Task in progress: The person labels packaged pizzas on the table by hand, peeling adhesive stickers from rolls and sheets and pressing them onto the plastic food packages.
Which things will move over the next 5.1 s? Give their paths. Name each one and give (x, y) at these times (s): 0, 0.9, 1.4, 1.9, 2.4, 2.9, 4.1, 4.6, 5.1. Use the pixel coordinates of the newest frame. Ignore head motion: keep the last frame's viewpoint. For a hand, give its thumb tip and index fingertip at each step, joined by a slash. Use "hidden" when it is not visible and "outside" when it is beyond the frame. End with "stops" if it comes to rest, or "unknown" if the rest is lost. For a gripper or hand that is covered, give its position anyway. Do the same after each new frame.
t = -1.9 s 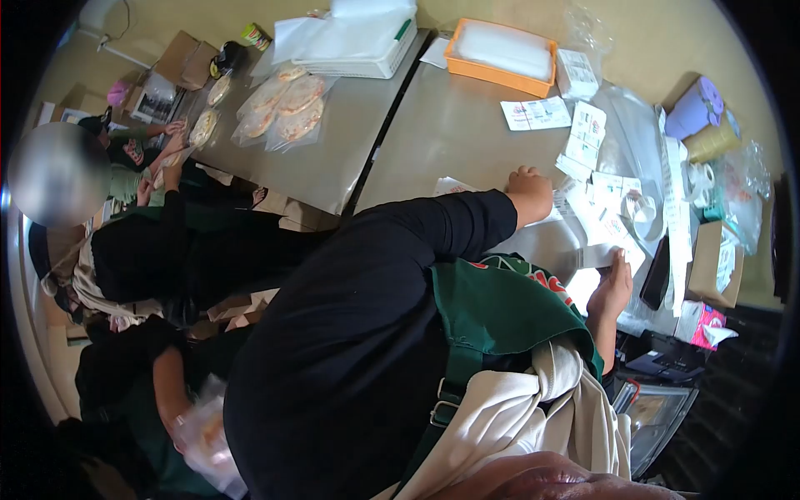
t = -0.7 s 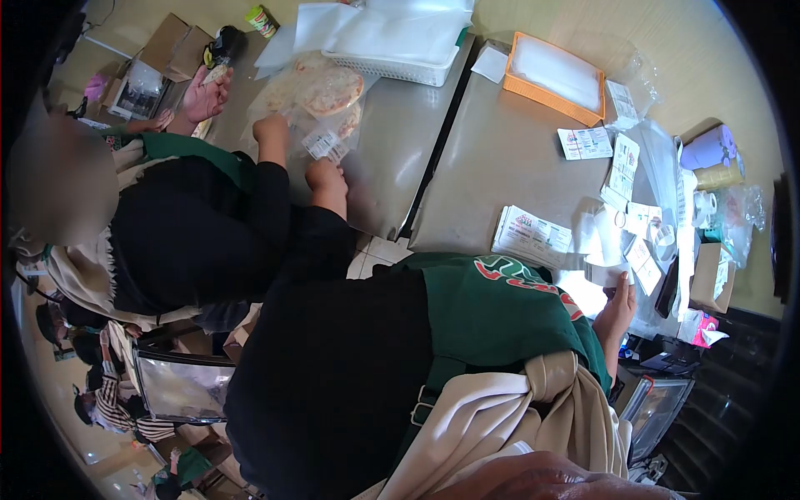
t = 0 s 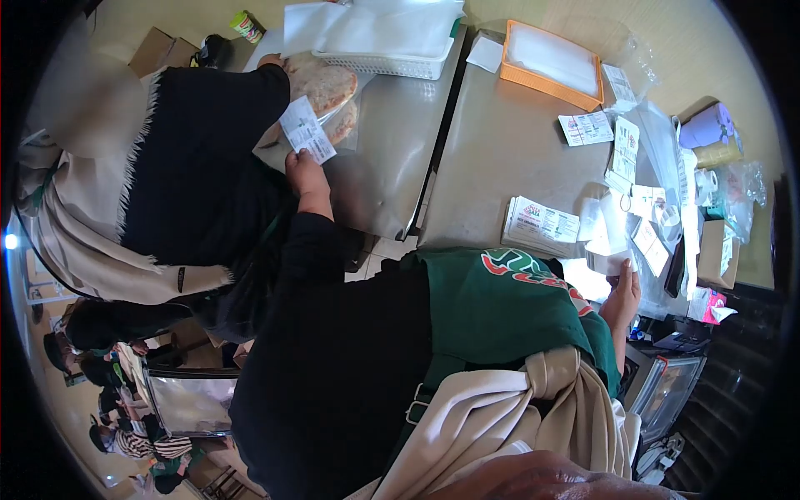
printed white product label: (308, 130) (295, 102) (307, 107) (310, 100) (308, 94) (315, 94) (320, 89) (423, 80) (524, 103)
bagged mini pizza: (329, 89) (329, 89) (329, 89) (329, 89) (329, 88) (328, 87) (327, 89) (428, 101) (508, 110)
long white sticker strip: (610, 234) (613, 233) (619, 234) (624, 231) (624, 232) (623, 225) (619, 231) (617, 240) (614, 252)
left hand: (302, 148)/(304, 144) (291, 119)/(297, 123) (293, 108)/(293, 111) (294, 109)/(297, 109) (298, 107)/(302, 110) (298, 82)/(301, 85) (299, 87)/(302, 90) (404, 56)/(404, 59) (533, 228)/(532, 209)
right hand: (630, 262)/(616, 260) (620, 262)/(608, 258) (618, 263)/(607, 259) (617, 258)/(601, 264) (612, 260)/(597, 266) (610, 253)/(597, 256) (608, 256)/(594, 261) (615, 263)/(600, 266) (614, 277)/(600, 279)

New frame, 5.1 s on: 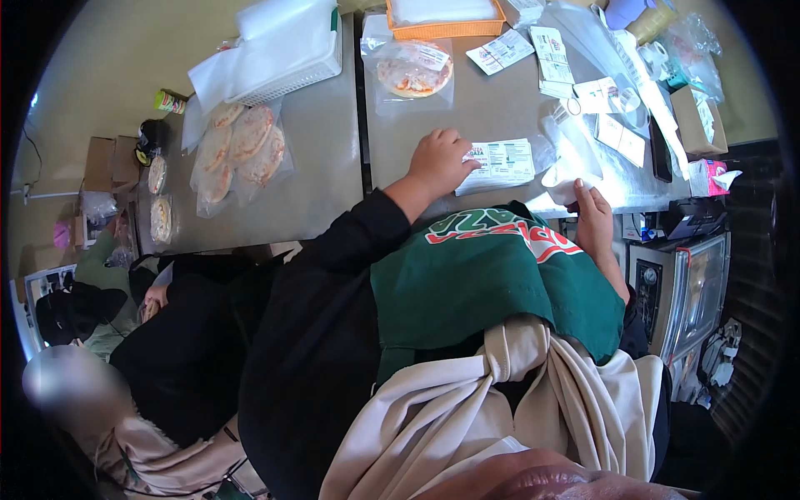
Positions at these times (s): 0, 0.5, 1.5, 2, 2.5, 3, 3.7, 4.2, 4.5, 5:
printed white product label: (498, 161) (495, 161) (360, 122) (257, 193) (232, 176) (236, 157) (238, 147) (394, 50) (408, 63) (399, 62)
bagged mini pizza: (251, 131) (251, 131) (251, 131) (251, 131) (251, 131) (249, 136) (254, 157) (418, 62) (416, 65) (412, 68)
long white sticker strip: (569, 156) (560, 159) (521, 133) (520, 133) (513, 131) (509, 130) (513, 123) (519, 124) (526, 122) (541, 127)
left hand: (474, 167)/(466, 150) (471, 157)/(467, 146) (351, 144)/(355, 141) (267, 206)/(276, 201) (238, 192)/(244, 192) (226, 164)/(229, 165) (203, 119)/(211, 118) (398, 60)/(403, 58) (413, 88)/(416, 98) (396, 90)/(375, 86)
right hand: (580, 182)/(567, 190) (575, 188)/(563, 197) (504, 182)/(517, 187) (501, 178)/(517, 185) (504, 176)/(519, 183) (504, 178)/(519, 184) (506, 177)/(519, 184) (509, 180)/(518, 184) (509, 179)/(520, 186) (532, 166)/(538, 179)

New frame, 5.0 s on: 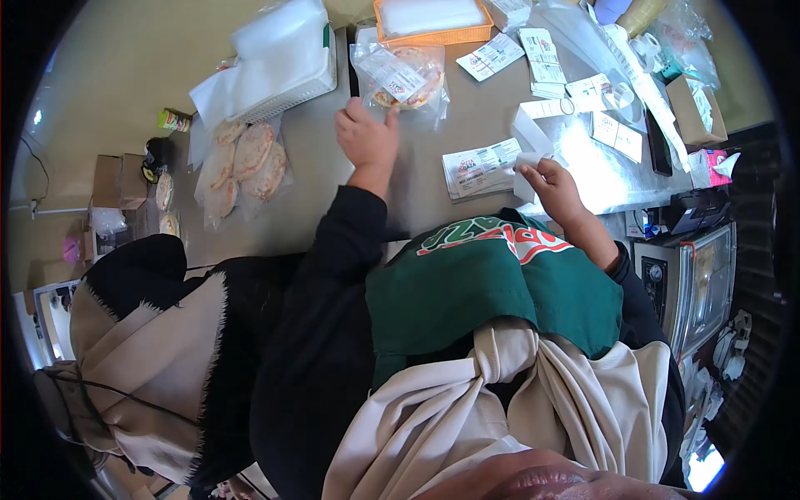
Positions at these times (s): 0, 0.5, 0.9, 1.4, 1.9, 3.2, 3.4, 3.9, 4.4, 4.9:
printed white product label: (482, 167) (482, 167) (482, 167) (482, 167) (482, 167) (490, 168) (485, 166) (432, 141) (258, 203) (256, 170)
long white sticker strip: (530, 130) (553, 146) (556, 149) (562, 156) (576, 156) (581, 152) (580, 146) (569, 144) (553, 145) (549, 148)
left hand: (385, 104)/(365, 101) (369, 127)/(363, 127) (506, 187)/(507, 165) (517, 195)/(517, 183) (509, 182)/(506, 177) (477, 172)/(468, 151) (474, 159)/(466, 150) (401, 147)/(401, 148) (257, 223)/(261, 225) (248, 187)/(253, 189)
right hand: (523, 170)/(530, 182) (535, 175)/(528, 184) (546, 155)/(529, 169) (535, 175)/(536, 194) (539, 173)/(539, 190) (533, 189)/(531, 182) (530, 191)/(528, 182) (523, 192)/(515, 182) (517, 190)/(511, 179) (516, 193)/(509, 179)

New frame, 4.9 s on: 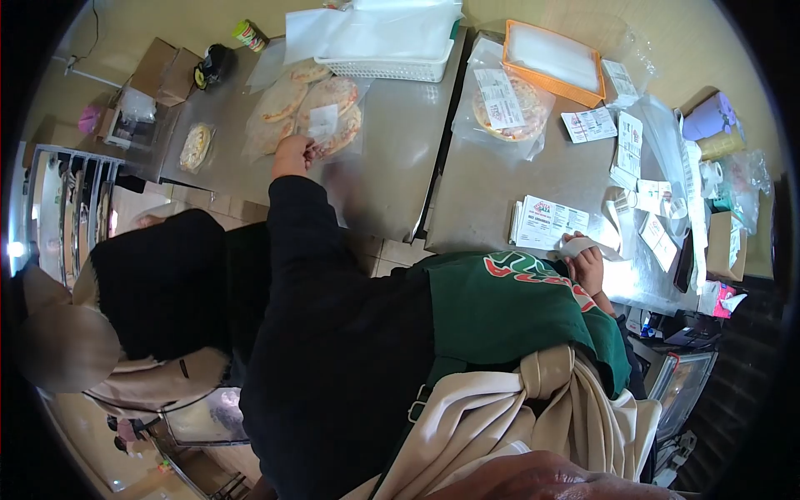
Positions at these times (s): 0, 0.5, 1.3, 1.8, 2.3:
printed white product label: (322, 122) (317, 114) (343, 94) (530, 71) (532, 89)
bagged mini pizza: (331, 100) (331, 100) (353, 103) (531, 78) (517, 108)
long white sticker strip: (612, 234) (612, 234) (623, 235) (630, 242) (629, 244)
left hand: (307, 137)/(311, 141) (301, 120)/(308, 123) (321, 73)/(326, 76) (502, 56)/(509, 58) (518, 138)/(509, 132)

